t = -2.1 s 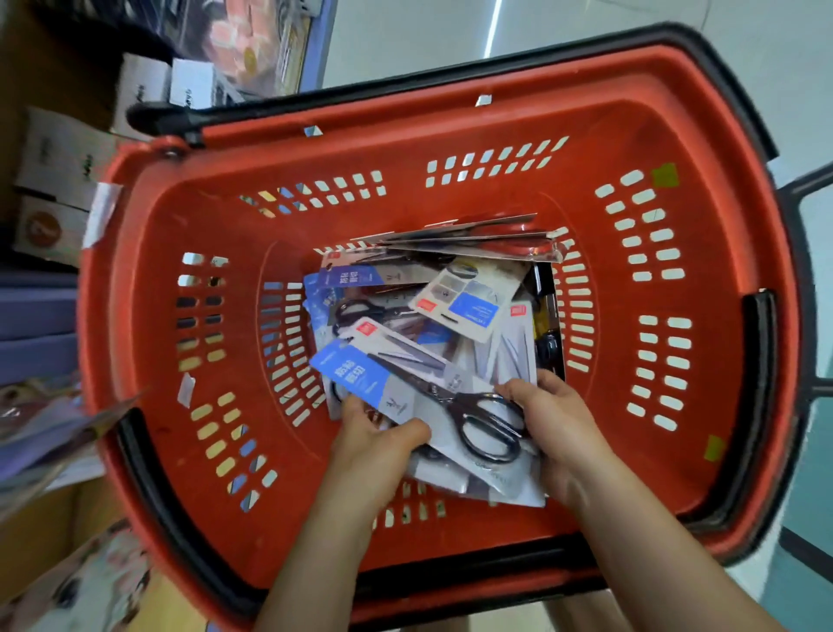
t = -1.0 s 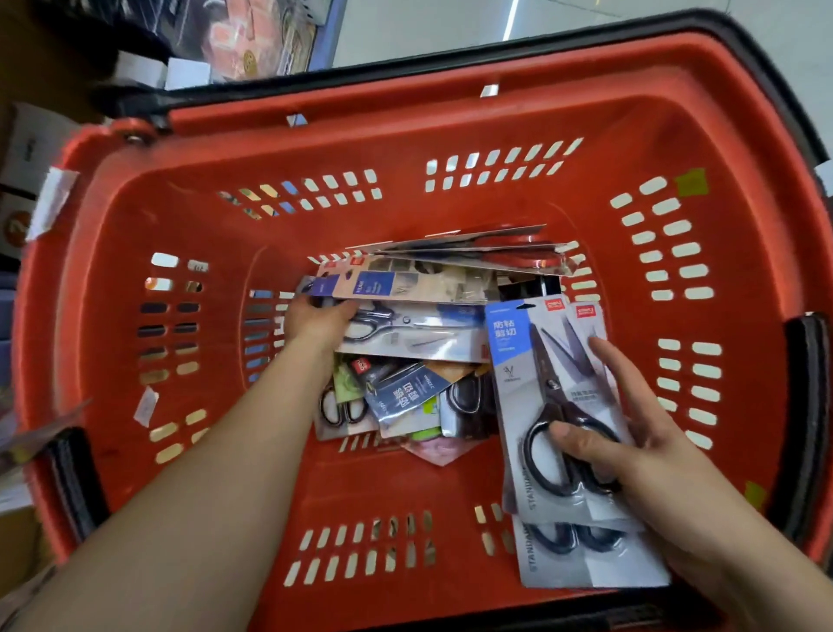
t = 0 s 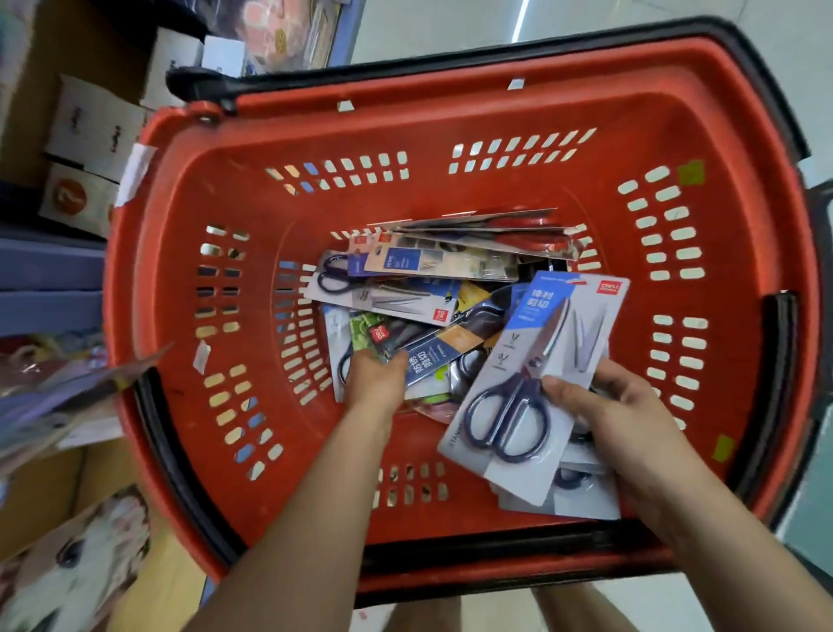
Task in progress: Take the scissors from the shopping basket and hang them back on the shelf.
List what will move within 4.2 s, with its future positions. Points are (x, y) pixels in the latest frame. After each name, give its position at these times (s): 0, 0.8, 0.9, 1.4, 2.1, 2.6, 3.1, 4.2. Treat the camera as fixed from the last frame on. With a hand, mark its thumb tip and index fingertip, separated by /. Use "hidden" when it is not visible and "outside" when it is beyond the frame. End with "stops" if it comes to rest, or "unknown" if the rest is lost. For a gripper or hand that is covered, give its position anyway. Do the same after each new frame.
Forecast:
navy scissors on blue-white card: (534, 381) (660, 417) (726, 431) hidden hidden hidden hidden hidden
left hand: (404, 349)/(387, 354) outside unknown
right hand: (542, 383)/(535, 369) (653, 424)/(633, 388) (685, 431)/(686, 436) unknown

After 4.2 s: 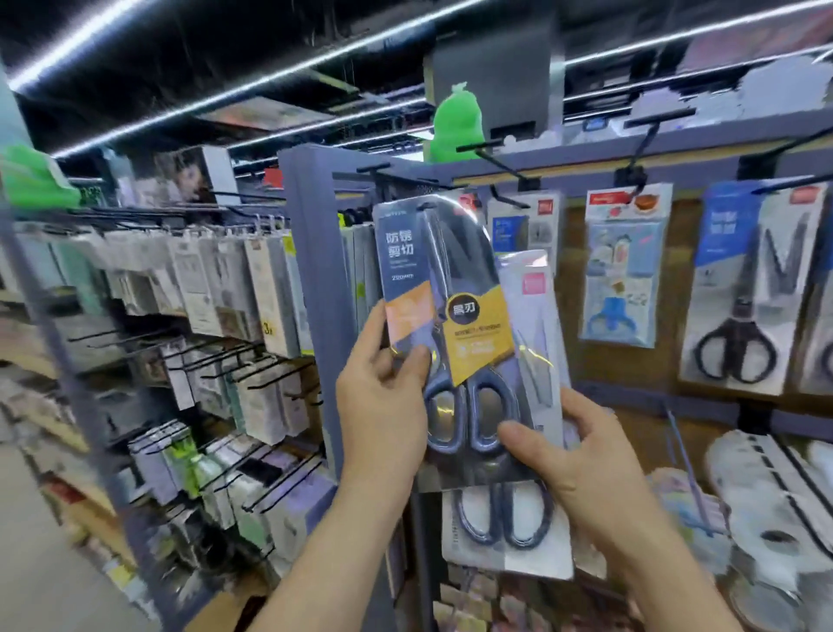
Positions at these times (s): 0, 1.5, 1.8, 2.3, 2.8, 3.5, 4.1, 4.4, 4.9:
black and yellow scissors pack: (453, 336) (440, 280) stops
black-handled scissors on blue-white card: hidden hidden (544, 324) (530, 393) (549, 401) (558, 398) (652, 385) (713, 372) (677, 345)
navy scissors on blue-white card: (534, 378) (517, 368) (486, 344) (444, 335) (478, 313) (475, 284) (487, 316) (548, 388) (643, 498)
left hand: (420, 348)/(391, 295) (514, 317)/(506, 307) (461, 301)/(464, 296) (423, 296)/(398, 242) (461, 205)/(451, 206) (475, 172)/(471, 165) (504, 199)/(500, 179) (589, 268)/(620, 259) (687, 285)/(682, 292)
right hand: (499, 435)/(495, 407) (544, 347)/(523, 348) (515, 366)/(519, 365) (517, 417)/(518, 398) (535, 413)/(514, 403) (553, 397)/(541, 398) (647, 397)/(693, 321) (709, 384)/(736, 331) (657, 367)/(765, 305)

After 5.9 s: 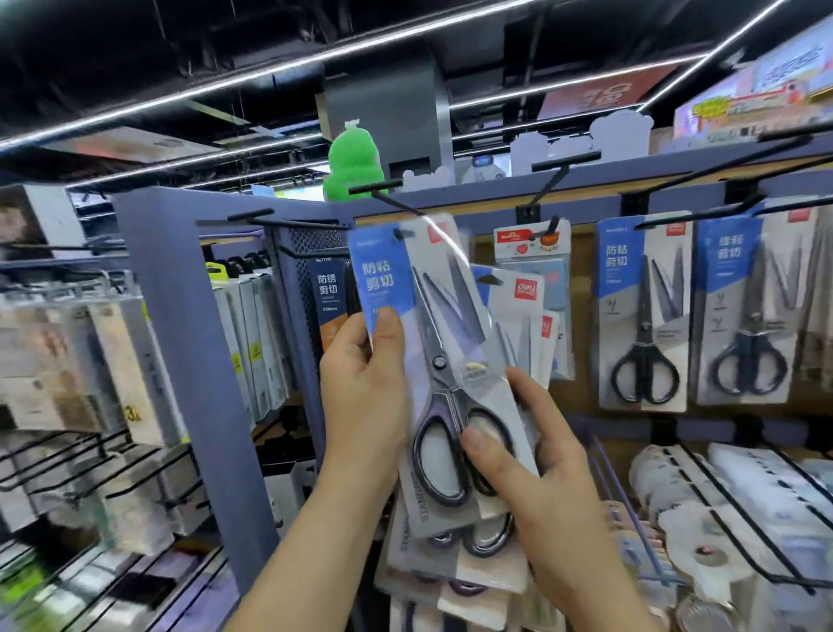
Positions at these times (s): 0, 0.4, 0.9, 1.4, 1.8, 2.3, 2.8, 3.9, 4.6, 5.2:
black-handled scissors on blue-white card: (440, 371) (437, 356) (422, 323) (437, 321) stops
navy scissors on blue-white card: (449, 615) (441, 626) (571, 612) outside outside outside outside outside outside outside
navy scissors on blue-white card: (510, 332) (457, 501) (551, 426) (525, 440) (575, 473) outside outside (772, 320) outside hidden
navy scissors on blue-white card: hidden (442, 593) (552, 576) (528, 610) outside outside outside outside outside outside
left hand: (384, 303)/(409, 339) (401, 297)/(402, 339) (406, 293)/(412, 310) (515, 348)/(501, 345) (518, 350)/(527, 379) (813, 293)/(822, 336) outside (749, 322)/(741, 260) outside outside
right hand: (450, 439)/(493, 377) (443, 422)/(463, 385) (528, 451)/(586, 357) (498, 475)/(574, 351) (656, 484)/(633, 436) outside outside outside outside outside

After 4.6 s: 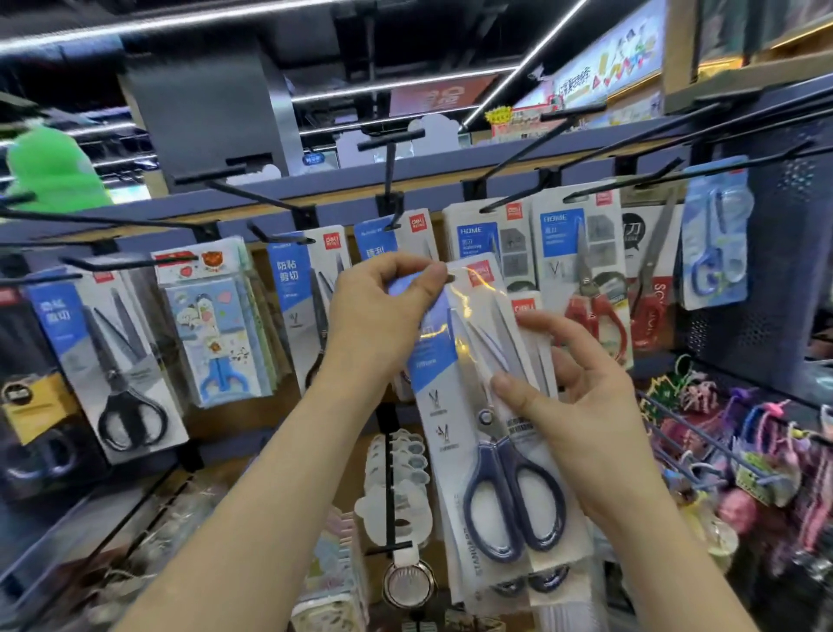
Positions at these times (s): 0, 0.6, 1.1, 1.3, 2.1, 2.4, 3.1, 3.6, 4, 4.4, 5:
navy scissors on blue-white card: (540, 586) (520, 511) (505, 460) (553, 415) (462, 361) (431, 314) (420, 317) (400, 306) (397, 302) hidden hidden
navy scissors on blue-white card: (488, 417) (440, 349) (424, 345) (411, 320) (410, 210) hidden hidden hidden hidden hidden hidden
left hand: (442, 258)/(443, 265) (407, 168)/(410, 186) (395, 278)/(383, 218) (389, 269)/(375, 218) (438, 224)/(439, 225) (409, 170)/(414, 171) (398, 284)/(388, 262) (384, 300)/(360, 272) (451, 408)/(466, 400) outside outside
right hand: (490, 380)/(514, 316) (483, 346)/(481, 317) (503, 321)/(487, 318) (567, 328)/(560, 310) (472, 319)/(470, 286) (471, 335)/(442, 352) (471, 365)/(457, 393) (525, 403)/(504, 397) (658, 523)/(626, 495) outside outside

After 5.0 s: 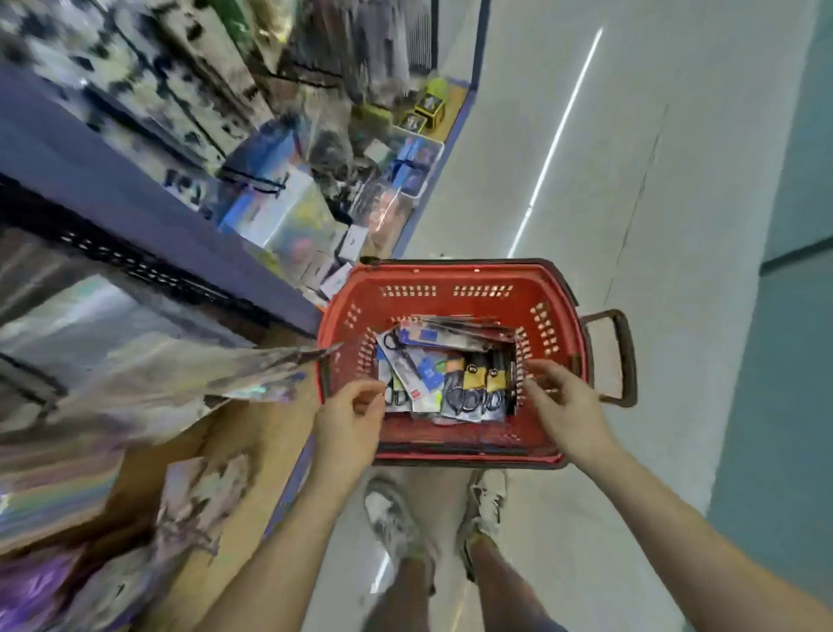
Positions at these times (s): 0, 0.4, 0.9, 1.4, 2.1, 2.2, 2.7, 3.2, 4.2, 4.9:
navy scissors on blue-white card: (406, 367) (411, 365) (414, 365) (398, 389) (425, 389) (432, 391) (395, 355) (411, 359) (355, 351) outside
green children's scissors pack: hidden hidden hidden (427, 379) (465, 347) (460, 343) (481, 342) (439, 341) (455, 272) (26, 141)
green children's scissors pack: hidden hidden hidden hidden (481, 367) (478, 365) (501, 361) (466, 348) (495, 261) (225, 158)
bunch of black-yellow and light blue scissors packs: (475, 388) (471, 385) (472, 387) (486, 391) (471, 410) (472, 414) (480, 402) (475, 309) (465, 179) outside
left hand: (378, 403)/(387, 392) (429, 384)/(407, 383) (433, 377)/(422, 380) (416, 407)/(412, 407) (437, 417)/(435, 410) (438, 427)/(440, 416) (388, 381)/(400, 342) (441, 363)/(436, 377) (322, 343)/(346, 328) unknown
right hand: (524, 383)/(518, 371) (486, 374)/(503, 364) (451, 376)/(468, 391) (474, 391)/(497, 365) (453, 362)/(453, 370) (447, 366)/(449, 368) (475, 360)/(475, 361) (445, 343)/(445, 343) (455, 309)/(461, 273) (111, 582)/(118, 406)

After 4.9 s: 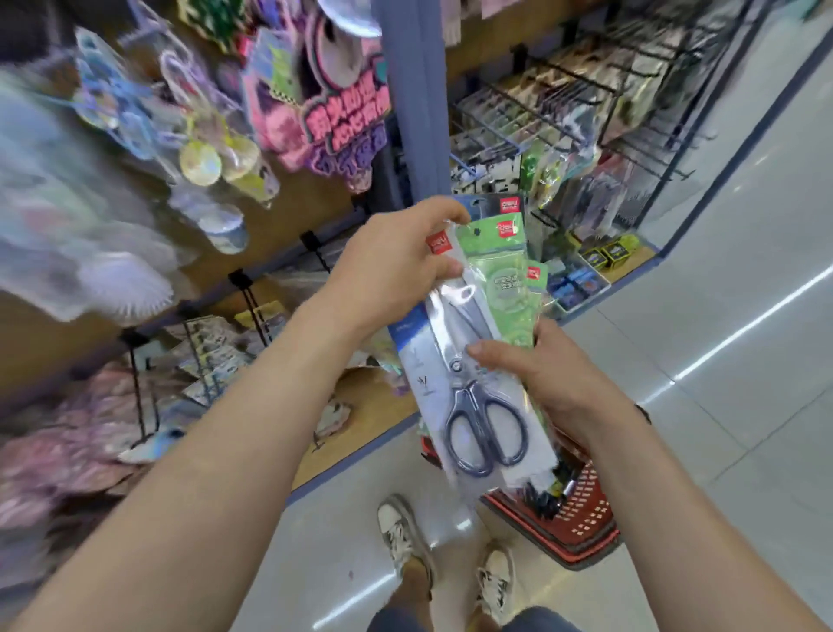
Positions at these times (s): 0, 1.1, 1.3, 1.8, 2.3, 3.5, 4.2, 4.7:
navy scissors on blue-white card: (462, 371) outside outside hidden hidden hidden hidden hidden
green children's scissors pack: (497, 274) outside outside outside hidden hidden hidden hidden
green children's scissors pack: (531, 293) outside outside outside hidden hidden hidden hidden
bunch of black-yellow and light blue scissors packs: (492, 208) (12, 474) outside hidden hidden hidden hidden hidden
left hand: (462, 268)/(464, 220) outside unknown
right hand: (460, 362)/(463, 329) outside outside outside unknown

